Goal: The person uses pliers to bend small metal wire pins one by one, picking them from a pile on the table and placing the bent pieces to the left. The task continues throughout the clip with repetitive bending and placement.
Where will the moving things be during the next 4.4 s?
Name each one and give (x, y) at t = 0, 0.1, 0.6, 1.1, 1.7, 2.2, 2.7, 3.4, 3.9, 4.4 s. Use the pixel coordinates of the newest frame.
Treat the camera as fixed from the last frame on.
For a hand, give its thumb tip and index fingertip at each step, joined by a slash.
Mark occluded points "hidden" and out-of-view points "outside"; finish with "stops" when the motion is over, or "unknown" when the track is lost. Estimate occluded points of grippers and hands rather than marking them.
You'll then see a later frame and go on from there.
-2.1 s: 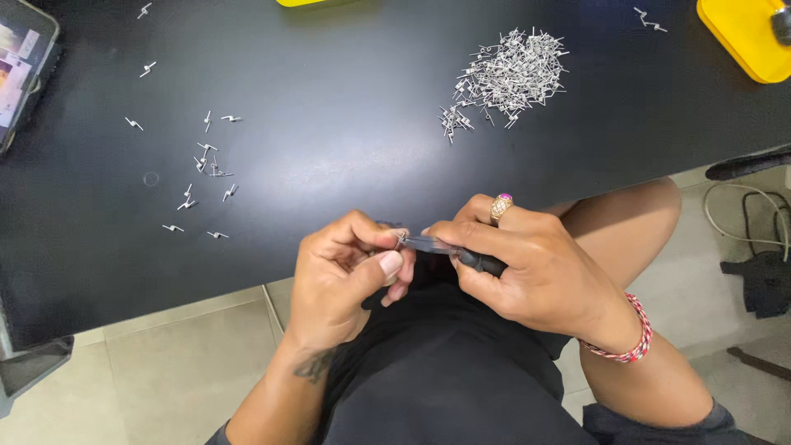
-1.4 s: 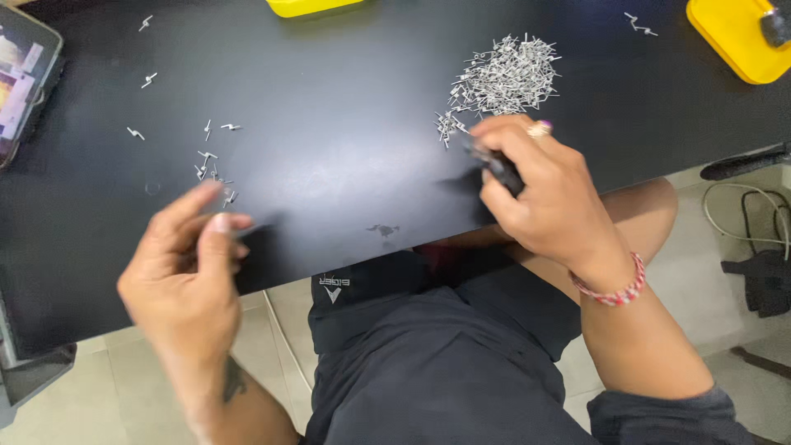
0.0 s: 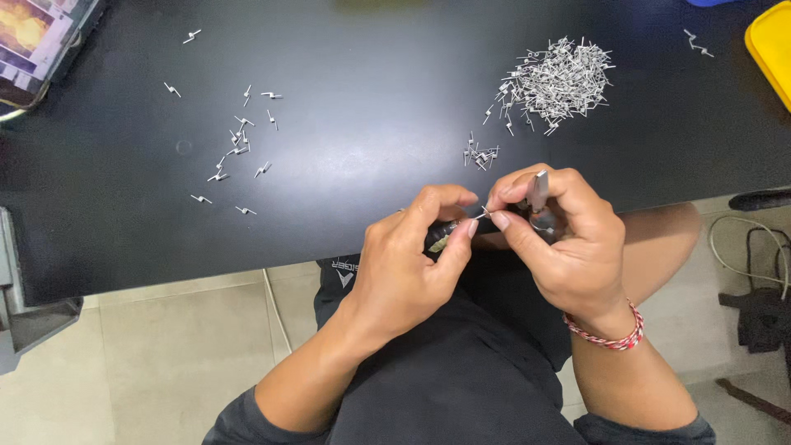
black-handled pliers: (540, 208) (538, 208) (523, 227) (494, 228) (494, 236) (487, 261) (530, 224) (499, 154) (540, 209) (515, 232)
small black and yellowish pin-holder tool: (441, 237) (442, 238) (429, 237) (426, 242) (413, 232) (415, 271) (389, 242) (348, 240) (431, 246) (423, 243)
small metal wire pin: (484, 213) (484, 213) (446, 203) (444, 204) (439, 209) (436, 248) (409, 212) (261, 171) stops
small metal wire pin: hidden hidden hidden hidden hidden hidden hidden hidden (487, 227) (445, 204)
left hand: (466, 228)/(469, 202) (467, 228)/(466, 205) (437, 206)/(443, 204) (437, 210)/(440, 209) (448, 225)/(436, 203) (434, 235)/(455, 225) (397, 221)/(402, 213) (381, 222)/(391, 192) (475, 233)/(477, 229) (435, 209)/(439, 208)
right hand: (499, 210)/(518, 208) (498, 212)/(520, 212) (507, 228)/(503, 208) (494, 231)/(475, 205) (498, 245)/(479, 218) (494, 256)/(466, 246) (518, 226)/(514, 209) (504, 164)/(496, 140) (497, 223)/(517, 212) (504, 235)/(492, 210)

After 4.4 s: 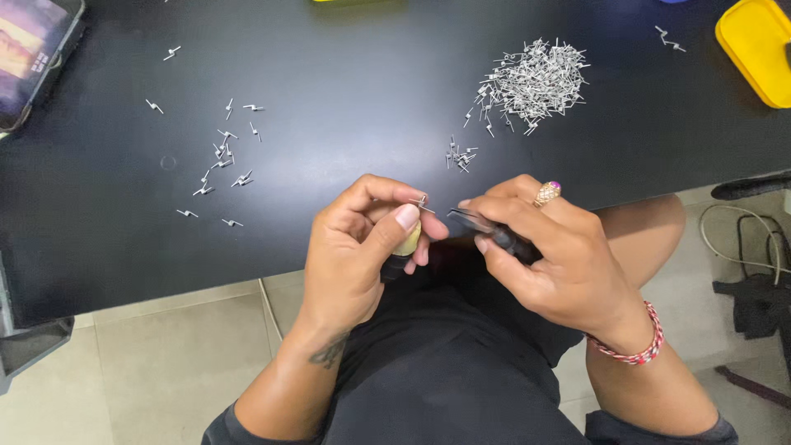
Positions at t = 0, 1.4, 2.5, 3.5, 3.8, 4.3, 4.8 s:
black-handled pliers: (493, 229) (466, 251) (524, 170) (485, 154) (486, 153) (520, 153) (505, 163)
small black and yellowish pin-holder tool: (403, 244) (392, 255) (271, 231) (399, 229) (405, 228) (400, 225) (407, 229)
small metal wire pin: (423, 204) (412, 231) hidden (250, 158) stops
left hand: (413, 210)/(417, 208) (406, 222)/(405, 234) (287, 199)/(283, 173) (427, 214)/(442, 191) (432, 213)/(448, 186) stops
right hand: (484, 232)/(470, 208) (468, 257)/(448, 236) (524, 180)/(513, 165) (498, 159)/(478, 145) (495, 154)/(478, 144) (515, 151)/(512, 143) (485, 161)/(485, 156)

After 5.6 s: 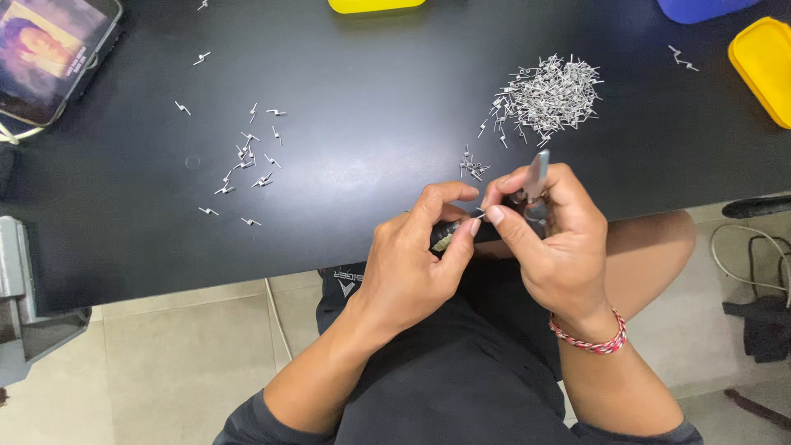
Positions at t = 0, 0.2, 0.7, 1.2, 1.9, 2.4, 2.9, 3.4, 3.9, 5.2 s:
black-handled pliers: (533, 192) (524, 203) (509, 230) (502, 232) (492, 253) (500, 254) (509, 252) (496, 274) (530, 188) (549, 222)
small black and yellowish pin-holder tool: (445, 236) (443, 238) (429, 238) (422, 256) (418, 252) (418, 269) (403, 267) (335, 248) (272, 230) (450, 251)
small metal wire pin: (482, 211) (479, 213) (450, 200) (451, 206) (442, 230) (445, 234) (438, 234) (440, 268) (298, 205) (298, 234)
left hand: (472, 225)/(475, 196) (473, 224)/(474, 197) (440, 207)/(442, 204) (450, 224)/(463, 200) (435, 219)/(433, 232) (442, 251)/(433, 244) (437, 242)/(427, 218) (433, 268)/(430, 267) (272, 189)/(261, 178) (479, 245)/(478, 222)
right hand: (489, 201)/(499, 189) (480, 210)/(494, 195) (505, 234)/(487, 206) (497, 237)/(478, 219) (489, 255)/(472, 237) (492, 256)/(480, 236) (501, 251)/(485, 223) (495, 259)/(476, 247) (528, 192)/(521, 181) (501, 234)/(528, 227)

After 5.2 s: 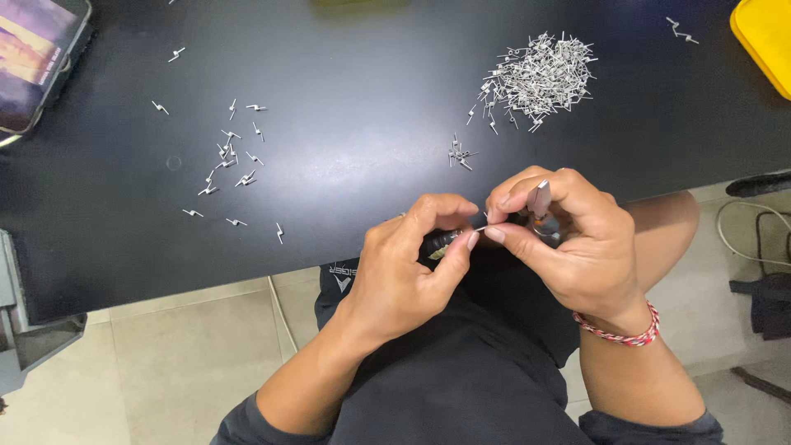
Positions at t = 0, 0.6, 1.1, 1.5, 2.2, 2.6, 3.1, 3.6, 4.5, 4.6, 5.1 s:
black-handled pliers: (540, 211) (500, 231) (487, 226) (482, 234) (484, 252) (506, 234) (534, 208) (490, 183) (538, 198) (529, 204) (518, 234)
small black and yellowish pin-holder tool: (439, 245) (412, 236) (417, 241) (397, 235) (401, 278) (391, 249) (229, 257) (231, 231) (424, 248) (427, 247) (422, 243)
small metal wire pin: (483, 226) (427, 200) (433, 205) (424, 212) (430, 234) (407, 218) hidden hidden hidden hidden hidden
small metal wire pin: hidden hidden hidden hidden hidden hidden hidden hidden (481, 223) (477, 227) (440, 209)
left hand: (469, 237)/(466, 214) (421, 210)/(420, 206) (426, 214)/(425, 211) (431, 226)/(416, 203) (426, 251)/(412, 252) (394, 222)/(402, 221) (261, 234)/(258, 227) (255, 210)/(260, 213) (463, 238)/(466, 228) (467, 236)/(469, 233) (432, 219)/(435, 215)
right hand: (491, 225)/(518, 217) (491, 229)/(472, 202) (484, 226)/(466, 201) (485, 242)/(464, 215) (481, 254)/(460, 235) (499, 239)/(481, 212) (523, 211)/(523, 197) (495, 191)/(477, 179) (495, 216)/(515, 201) (487, 220)/(512, 215) (497, 238)/(490, 213)

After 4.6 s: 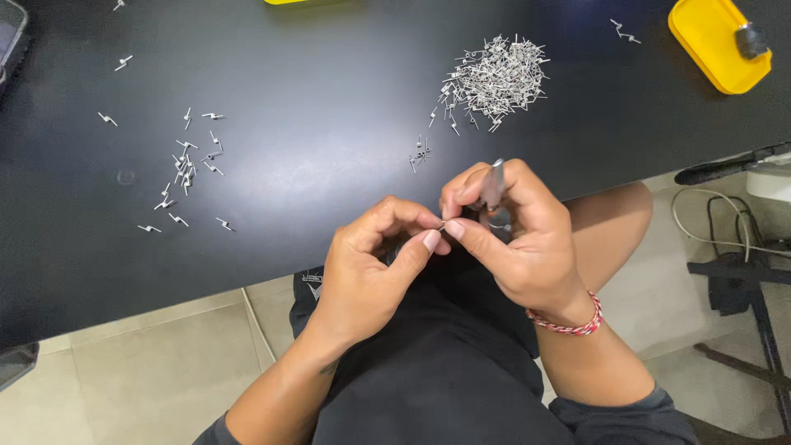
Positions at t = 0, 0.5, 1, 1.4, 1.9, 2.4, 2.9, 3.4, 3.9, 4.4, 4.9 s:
black-handled pliers: (491, 200) (483, 230) (460, 231) (458, 234) (453, 262) (479, 232) (456, 152) (473, 133) (475, 205) (456, 224) (442, 225)
small black and yellowish pin-holder tool: (395, 248) (390, 245) (390, 251) (372, 239) (382, 280) (363, 260) (191, 252) (329, 245) (389, 249) (367, 245) (367, 264)
small metal wire pin: (442, 225) (406, 209) (409, 211) (401, 214) (402, 255) (373, 233) hidden hidden hidden hidden hidden
small metal wire pin: hidden hidden hidden hidden hidden hidden hidden (444, 139) (429, 224) (380, 202) (385, 208)
left hand: (434, 235)/(435, 231) (398, 220)/(401, 216) (402, 223)/(410, 210) (404, 223)/(404, 202) (395, 247)/(426, 219) (366, 244)/(368, 237) (222, 219)/(177, 156) (361, 224)/(367, 187) (419, 233)/(413, 195) (374, 213)/(372, 212) (385, 229)/(397, 199)
right hand: (452, 217)/(475, 211) (463, 235)/(455, 211) (457, 233)/(439, 210) (460, 240)/(442, 217) (456, 253)/(437, 249) (471, 235)/(459, 216) (457, 158)/(449, 143) (450, 142)/(453, 122) (438, 220)/(452, 206) (455, 225)/(433, 206) (445, 228)/(421, 207)

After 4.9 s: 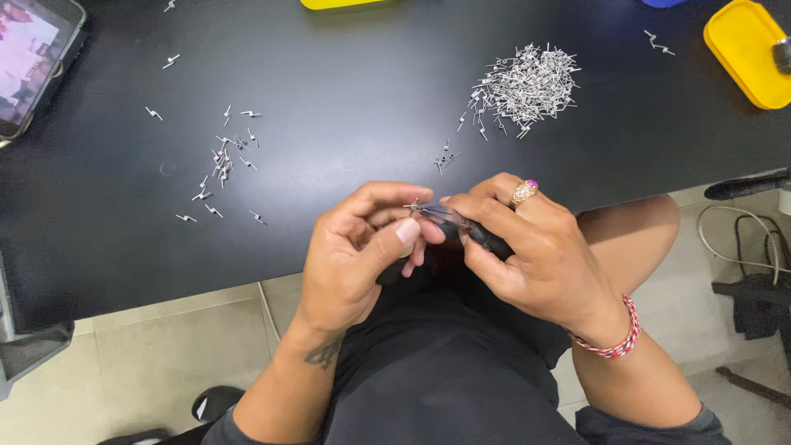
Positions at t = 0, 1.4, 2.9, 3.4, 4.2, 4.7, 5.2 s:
black-handled pliers: (468, 226) (470, 248) (464, 257) (456, 166) (502, 231) (475, 231) (467, 234)
small black and yellowish pin-holder tool: (394, 260) (397, 259) hidden (235, 235) (415, 254) (393, 248) (385, 249)
small metal wire pin: (414, 206) (413, 233) (371, 265) hidden hidden hidden hidden
small metal wire pin: hidden hidden hidden hidden (455, 236) (409, 211) (414, 217)
left hand: (414, 226)/(426, 198) (404, 238)/(406, 237) (367, 264)/(364, 262) (225, 194)/(225, 185) (446, 246)/(439, 225) (398, 218)/(401, 215) (409, 223)/(409, 216)
right hand: (471, 230)/(448, 208) (470, 248)/(450, 225) (468, 261)/(454, 238) (471, 164)/(452, 161) (461, 236)/(470, 227) (472, 231)/(447, 208) (464, 234)/(439, 214)

